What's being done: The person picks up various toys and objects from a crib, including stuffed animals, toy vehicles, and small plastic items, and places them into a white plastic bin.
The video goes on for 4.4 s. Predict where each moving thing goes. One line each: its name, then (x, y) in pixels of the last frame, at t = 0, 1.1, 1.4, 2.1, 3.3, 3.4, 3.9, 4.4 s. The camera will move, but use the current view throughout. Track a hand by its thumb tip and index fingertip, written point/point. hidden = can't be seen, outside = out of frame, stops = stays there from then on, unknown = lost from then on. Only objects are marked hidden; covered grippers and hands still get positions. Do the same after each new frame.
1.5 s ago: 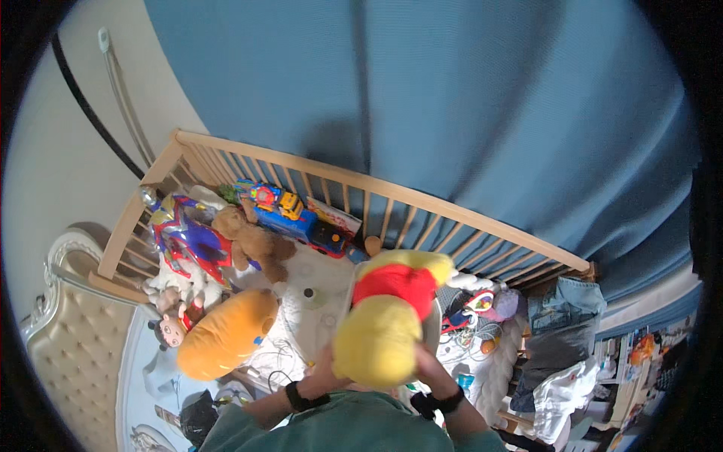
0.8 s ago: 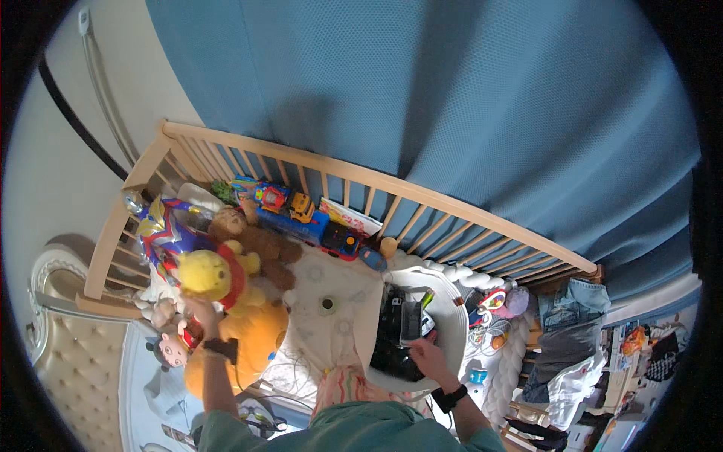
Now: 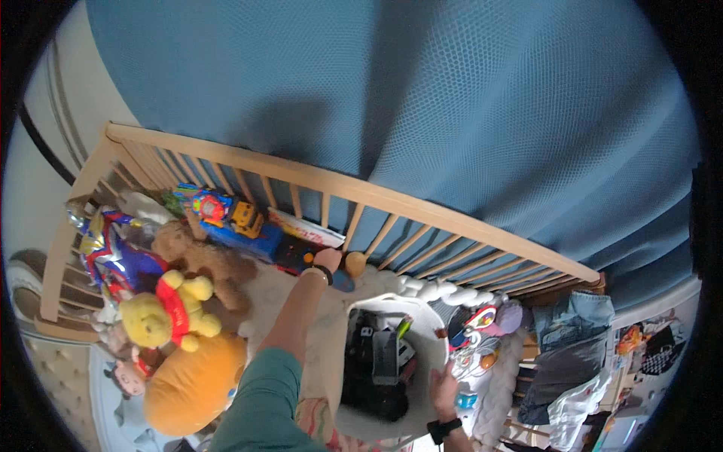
small dark blue toy car: hidden (341, 292) (400, 385) (431, 398) (428, 393) (428, 393) (430, 399) (425, 401)
blue oval toy: (342, 281) (342, 281) (342, 281) (337, 289) (398, 369) (405, 376) hidden hidden
left hand: (337, 253)/(335, 256) (354, 299)/(349, 290) (402, 388)/(399, 373) (326, 284)/(337, 273) (374, 273)/(371, 262) (358, 260)/(356, 250) (373, 274)/(373, 255) (359, 271)/(353, 250)
right hand: (434, 369)/(447, 358) (424, 370)/(444, 346) (396, 394)/(401, 364) (424, 395)/(430, 391) (421, 388)/(427, 384) (420, 388)/(427, 385) (420, 397)/(427, 391) (414, 398)/(424, 393)

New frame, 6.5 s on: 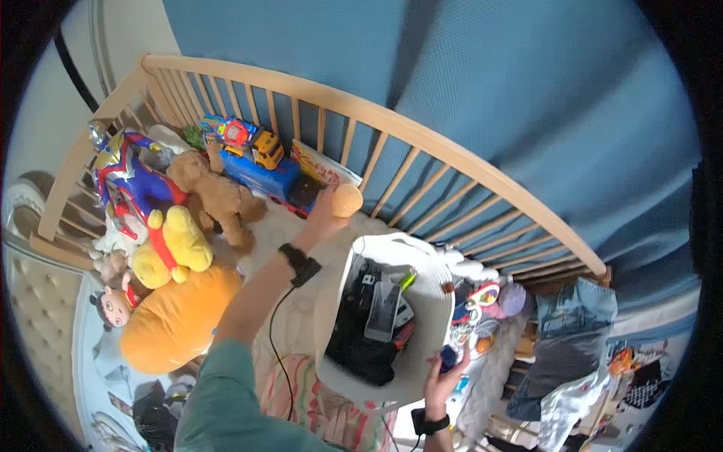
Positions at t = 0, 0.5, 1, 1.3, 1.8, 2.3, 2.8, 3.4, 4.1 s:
small dark blue toy car: (447, 359) (404, 377) (354, 392) (388, 374) (388, 378) hidden hidden hidden hidden
tan ribbed plastic cup: (345, 201) (346, 383) (345, 376) (388, 354) (387, 360) (381, 393) (339, 423) (341, 410) (260, 353)
black plastic bag: (155, 414) (155, 414) (155, 414) (155, 414) (128, 417) (228, 363) (259, 323) (248, 310) (250, 342)
left hand: (342, 213)/(333, 186) (346, 391)/(336, 364) (318, 405)/(284, 366) (172, 449)/(147, 447) (103, 431)/(101, 430) (170, 382)/(178, 385) (228, 365)/(221, 354) (239, 370)/(239, 370) (283, 396)/(291, 383)
right hand: (434, 353)/(456, 338) (376, 385)/(353, 358) (375, 375)/(349, 354) (415, 359)/(391, 334) (420, 365)/(396, 338) (415, 405)/(389, 371) (366, 432)/(341, 398) (367, 418)/(344, 383) (260, 350)/(265, 335)

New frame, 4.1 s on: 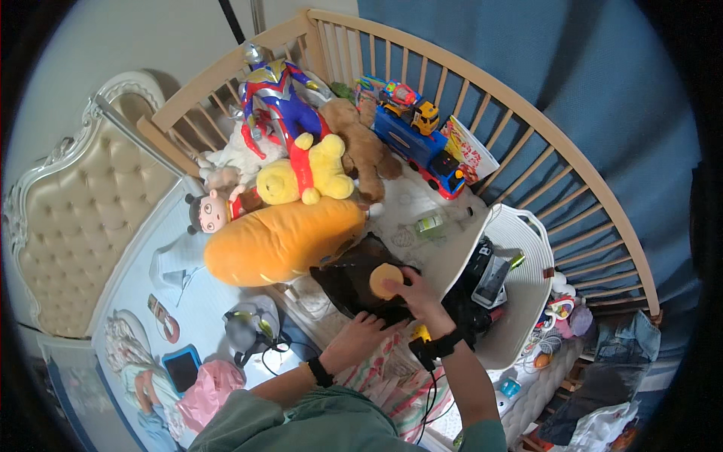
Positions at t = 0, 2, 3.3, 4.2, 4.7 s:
black plastic bag: (357, 282) (383, 266) (315, 273) (356, 275) (356, 275)
small pale plush toy: hidden (528, 332) (468, 342) (532, 334) (364, 165)
left hand: (382, 333)/(396, 322) (347, 261)/(344, 264) (288, 250)/(289, 247) (514, 337)/(541, 309) (375, 170)/(365, 164)
right hand: (388, 278)/(392, 271) (420, 314)/(418, 292) (452, 348)/(449, 349) (535, 335)/(537, 321) (472, 301)/(476, 287)

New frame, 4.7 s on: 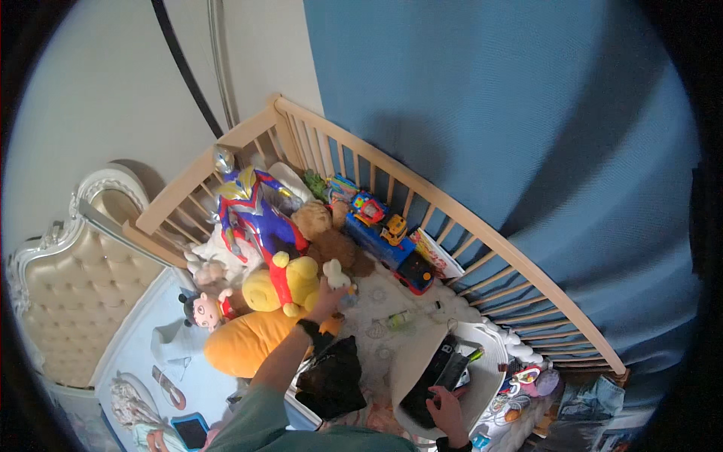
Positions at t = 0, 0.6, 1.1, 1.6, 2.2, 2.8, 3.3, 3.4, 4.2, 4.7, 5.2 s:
brown teddy bear: (330, 241) (331, 241) (375, 254) (342, 258) (333, 242) (337, 247) stops
white plastic bin: (446, 379) (446, 379) (446, 379) (446, 379) (446, 379) (446, 379) (450, 380) (450, 380) (457, 367) stops
left hand: (347, 285)/(338, 276) (329, 250)/(302, 249) (375, 284)/(376, 275) (342, 287)/(339, 283) (348, 262)/(350, 246) (368, 332)/(371, 330) (406, 397)/(406, 373) (405, 394)/(405, 370) (345, 265)/(346, 257) (326, 201)/(329, 186) (325, 205)/(322, 204)
right hand: (428, 399)/(433, 387) (450, 423)/(453, 418) (458, 421)/(460, 415) (458, 419)/(461, 415) (414, 409)/(423, 401) (433, 406)/(438, 400) (475, 403)/(478, 397) (483, 400)/(486, 393) (540, 296)/(553, 273) (551, 294)/(556, 293) (547, 303)/(555, 295)

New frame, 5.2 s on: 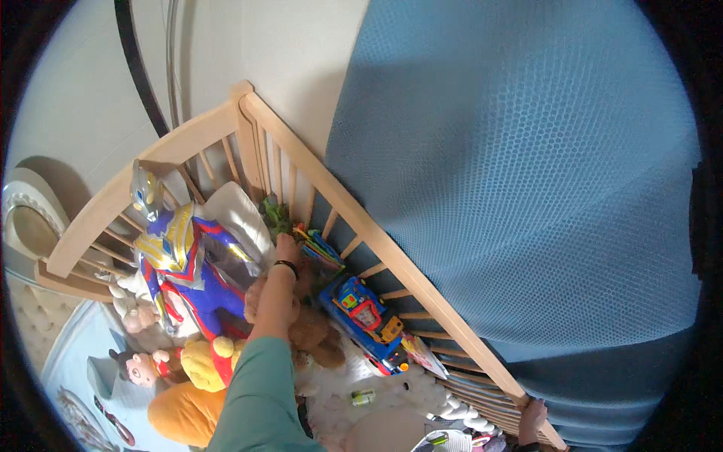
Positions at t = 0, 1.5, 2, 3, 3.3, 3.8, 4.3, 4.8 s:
green and black toy vehicle: (280, 226) outside stops
green toy truck: (272, 209) (272, 209) (272, 209) (291, 210) (280, 210) (284, 214) (404, 423) outside
left hand: (300, 241)/(296, 237) (396, 329)/(401, 320) (312, 211)/(313, 208) (303, 220)/(292, 212) (289, 216)/(269, 206) (293, 213)/(263, 215) (382, 426)/(391, 396) outside
right hand: (523, 407)/(533, 402) (527, 409)/(533, 403) (525, 416)/(538, 407) (532, 420)/(539, 413) (531, 417)/(539, 407) (535, 409)/(534, 410) (529, 408)/(529, 405) (528, 396)/(529, 392)

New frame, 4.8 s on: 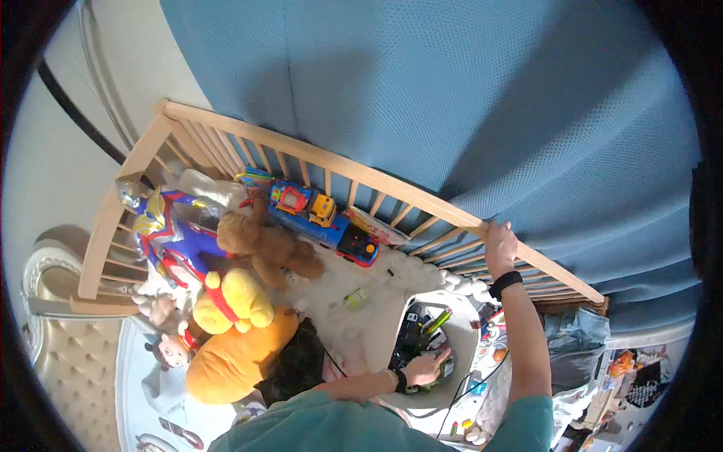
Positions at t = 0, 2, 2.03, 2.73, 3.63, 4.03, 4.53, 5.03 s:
colorful cloth book: (255, 179) (286, 205) (285, 205) (285, 203) (234, 175) stops
small orange toy: hidden hidden hidden hidden (304, 270) (406, 346) (491, 385) (497, 400)
left hand: (439, 371)/(450, 351) (281, 226)/(282, 220) (282, 228)/(283, 223) (280, 222)/(280, 219) (304, 271)/(306, 260) (402, 348)/(411, 338) (359, 241)/(363, 213) (310, 210)/(312, 190)
right hand: (500, 235)/(500, 232) (512, 253)/(516, 245) (512, 253)/(517, 246) (512, 250)/(513, 249) (506, 243)/(507, 239) (463, 315)/(463, 282) (472, 389)/(477, 381) (475, 396)/(476, 396)

